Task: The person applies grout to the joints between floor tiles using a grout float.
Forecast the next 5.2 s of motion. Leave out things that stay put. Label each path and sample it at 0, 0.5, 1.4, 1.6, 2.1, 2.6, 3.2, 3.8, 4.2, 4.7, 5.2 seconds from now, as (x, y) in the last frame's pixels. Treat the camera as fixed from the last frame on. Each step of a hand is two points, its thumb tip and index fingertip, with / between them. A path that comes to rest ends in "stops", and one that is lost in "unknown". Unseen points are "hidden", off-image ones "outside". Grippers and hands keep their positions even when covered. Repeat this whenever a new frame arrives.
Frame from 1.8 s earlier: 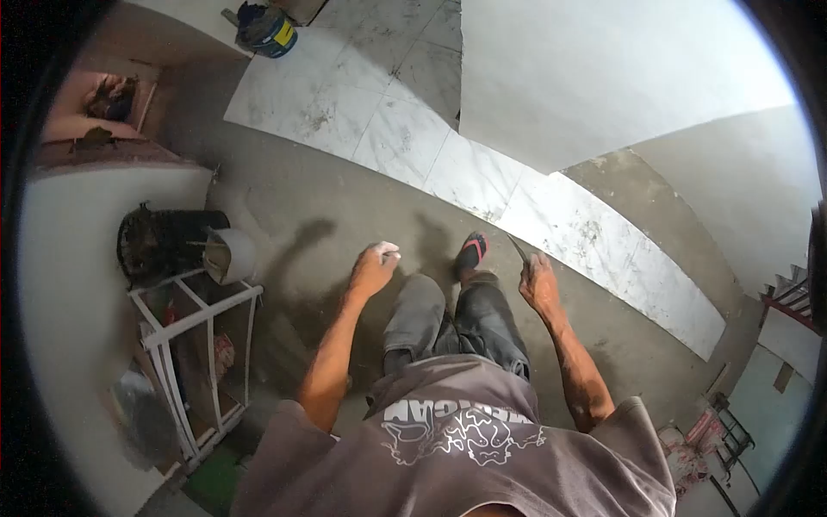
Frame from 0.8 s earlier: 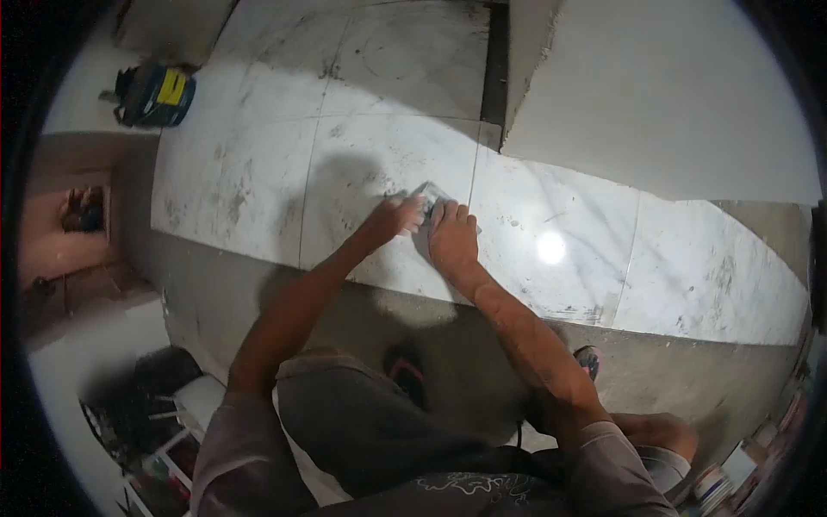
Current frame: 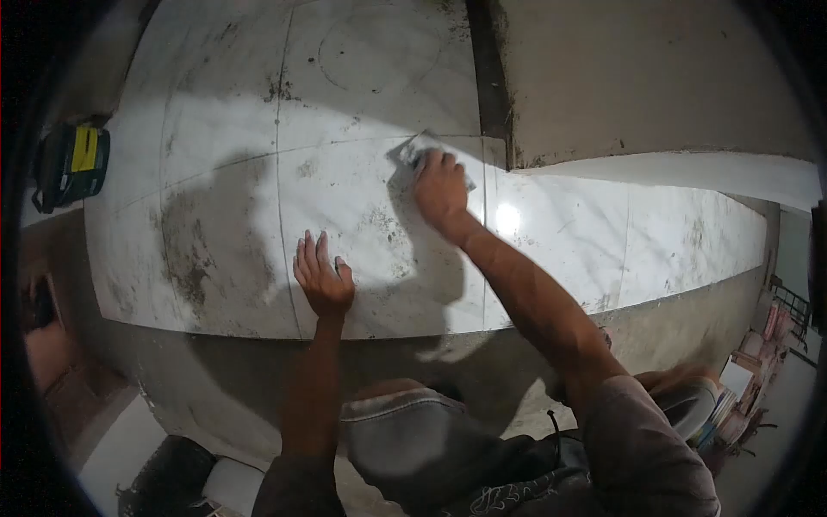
flat grey grout float: (434, 162) (459, 130) (477, 161) (482, 159) (490, 149) (490, 256) (470, 273) (508, 260) (522, 257) (581, 257) (534, 309)
left hand: (337, 259)/(322, 234) (336, 261)/(323, 234) (337, 259)/(325, 233) (340, 262)/(328, 236) (338, 261)/(326, 235) (339, 259)/(326, 235) (340, 259)/(327, 234) (341, 260)/(331, 235) (340, 260)/(332, 236) stops
right hand: (418, 168)/(430, 160) (435, 155)/(441, 151) (458, 172)/(468, 165) (460, 176)/(471, 167) (467, 171)/(476, 165) (477, 263)/(477, 247) (492, 290)/(485, 274) (527, 263)/(529, 241) (540, 254)/(550, 240) (575, 270)/(581, 258) (541, 325)/(555, 304)

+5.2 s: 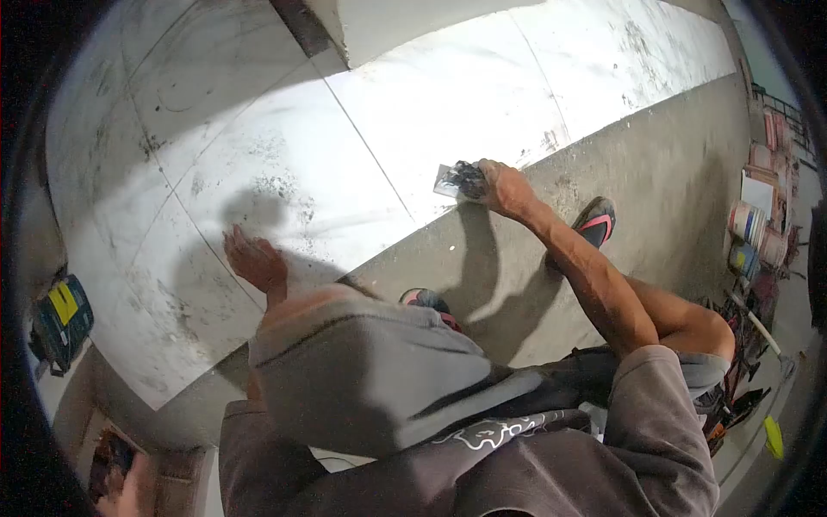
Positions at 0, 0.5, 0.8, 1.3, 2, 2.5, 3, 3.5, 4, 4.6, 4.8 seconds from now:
flat grey grout float: (461, 182) (454, 195) (442, 208) (427, 165) (386, 135) (416, 248) (383, 84) (385, 92) (413, 67) (436, 73) (448, 57)
right hand: (477, 196)/(483, 166) (469, 196)/(479, 187) (459, 214)/(468, 201) (439, 177)/(440, 160) (399, 149)/(397, 133) (429, 240)/(420, 229) (399, 97)/(380, 76) (400, 108)/(378, 88) (427, 80)/(406, 58) (454, 88)/(452, 72) (464, 71)/(465, 56)

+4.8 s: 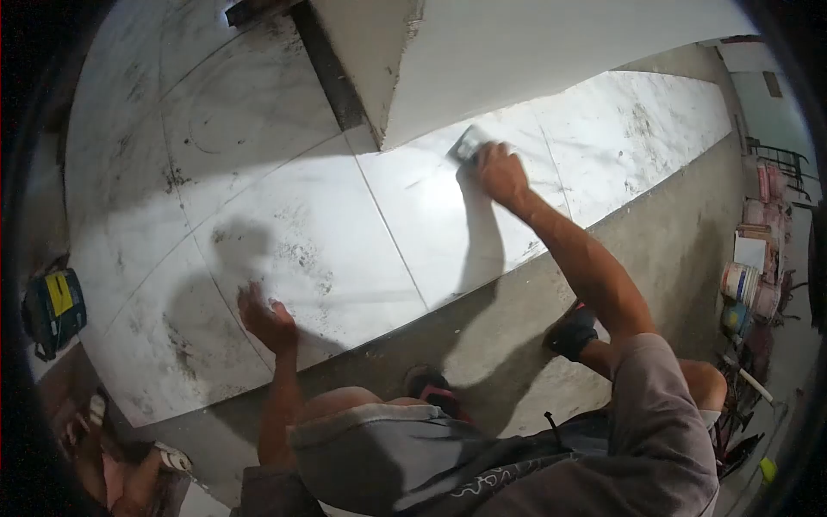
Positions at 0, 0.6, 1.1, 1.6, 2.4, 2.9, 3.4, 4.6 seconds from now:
flat grey grout float: (472, 149) (502, 144) (512, 126) (514, 130) (513, 135) (530, 128) (539, 124) (533, 207)
right hand: (485, 165)/(487, 148) (514, 155)/(500, 137) (525, 135)/(511, 117) (523, 140)/(516, 114) (521, 150)/(523, 140) (539, 141)/(534, 121) (538, 137)/(530, 115) (539, 197)/(530, 191)

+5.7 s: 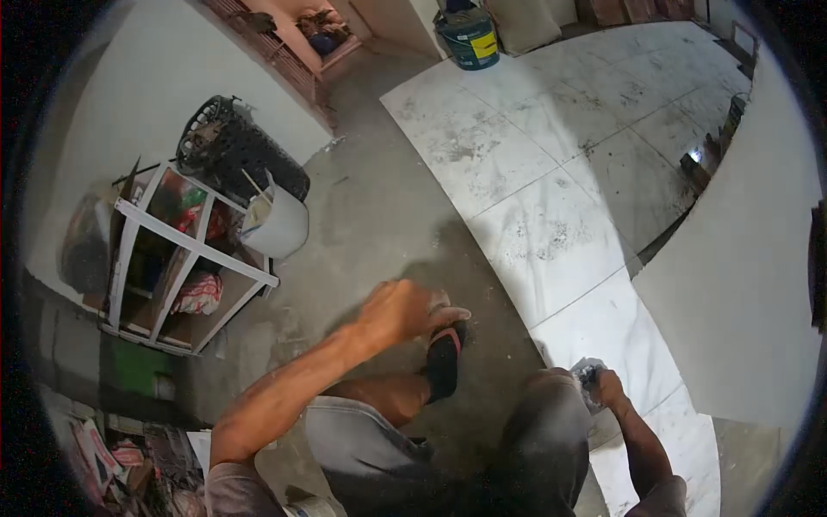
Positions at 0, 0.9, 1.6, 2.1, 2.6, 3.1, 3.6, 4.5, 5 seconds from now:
flat grey grout float: (588, 383) (597, 409) (597, 417) (583, 379) (563, 360) (547, 339) (541, 339) (552, 329) (553, 334)
left hand: (462, 317)/(442, 309) (501, 353)/(506, 321) (496, 364)/(501, 336) (464, 378)/(467, 351) (436, 393)/(439, 368) (337, 429)/(344, 411) (322, 450)/(327, 433) (332, 440)/(335, 421) (330, 440)/(333, 424)
right hand: (592, 386)/(597, 378) (602, 412)/(611, 405) (599, 421)/(608, 417) (590, 386)/(594, 378) (562, 381)/(563, 373) (551, 340)/(552, 333) (544, 339)/(542, 331) (555, 324)/(559, 319) (552, 339)/(551, 326)

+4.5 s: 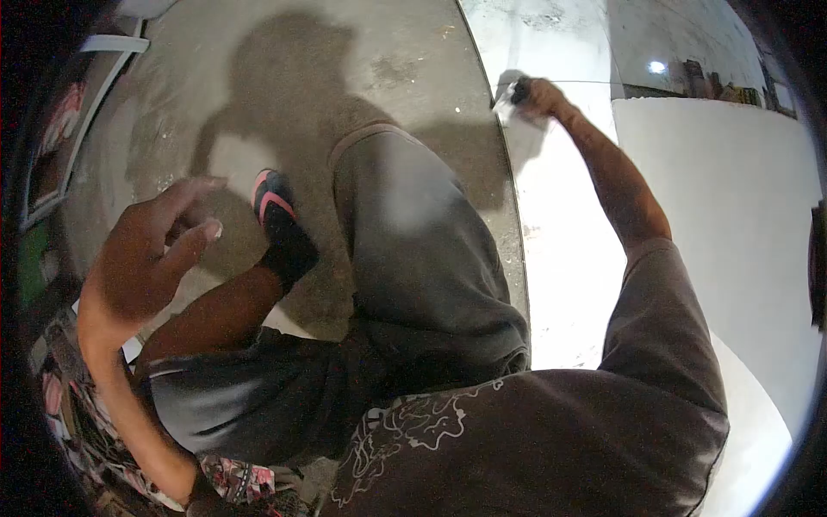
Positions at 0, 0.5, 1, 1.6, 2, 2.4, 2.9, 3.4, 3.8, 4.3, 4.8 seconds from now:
flat grey grout float: (517, 100) (521, 105) (526, 110) (521, 114) (518, 119) (530, 135) (547, 143) (531, 188) (557, 182) (555, 189) (568, 208)
left hand: (210, 226)/(215, 184) (207, 227)/(211, 191) (217, 226)/(218, 190) (219, 230)/(225, 196) (222, 227)/(226, 187) (227, 229)/(227, 191) (236, 220)/(240, 181) (251, 213)/(255, 171) (237, 203)/(243, 166) (310, 252)/(316, 188) (375, 302)/(378, 269)
right hand: (525, 96)/(529, 93) (519, 110)/(520, 96) (523, 119)/(525, 108) (528, 123)/(531, 113) (523, 126)/(522, 109) (524, 135)/(527, 127) (543, 148)/(548, 138) (533, 192)/(541, 176) (553, 181)/(560, 178) (547, 183)/(559, 182) (562, 200)/(571, 196)

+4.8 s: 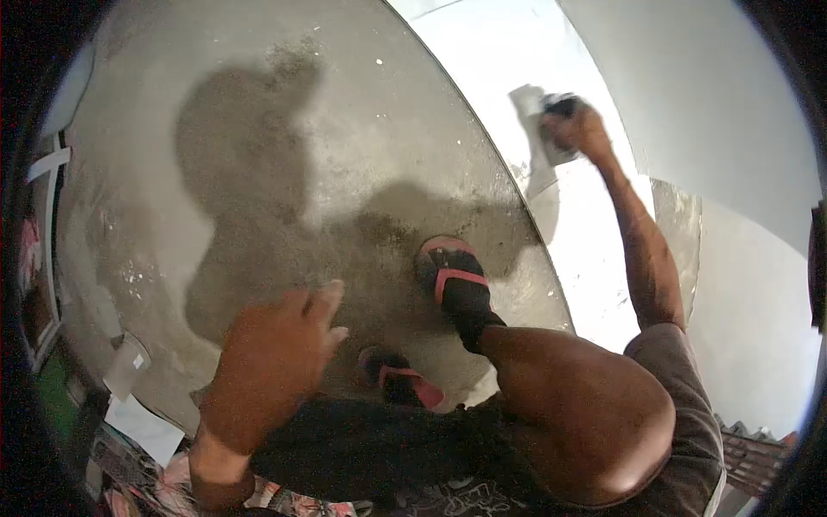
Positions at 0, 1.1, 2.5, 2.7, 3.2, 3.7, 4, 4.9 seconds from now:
flat grey grout float: (557, 127) (553, 169) (543, 196) (551, 205) (575, 190) (577, 167) (552, 162) (557, 159)
left hand: (337, 340)/(326, 294) (442, 395)/(447, 335) (430, 415)/(445, 356) (419, 407)/(430, 347) (413, 413)/(413, 358) (419, 404)/(419, 350) (407, 405)/(408, 349) (395, 409)/(395, 344)
right hand: (546, 118)/(555, 112) (554, 170)/(566, 159) (546, 201)/(552, 186) (549, 203)/(554, 192) (569, 179)/(587, 173) (566, 167)/(577, 154) (556, 159)/(554, 142) (556, 146)/(557, 135)

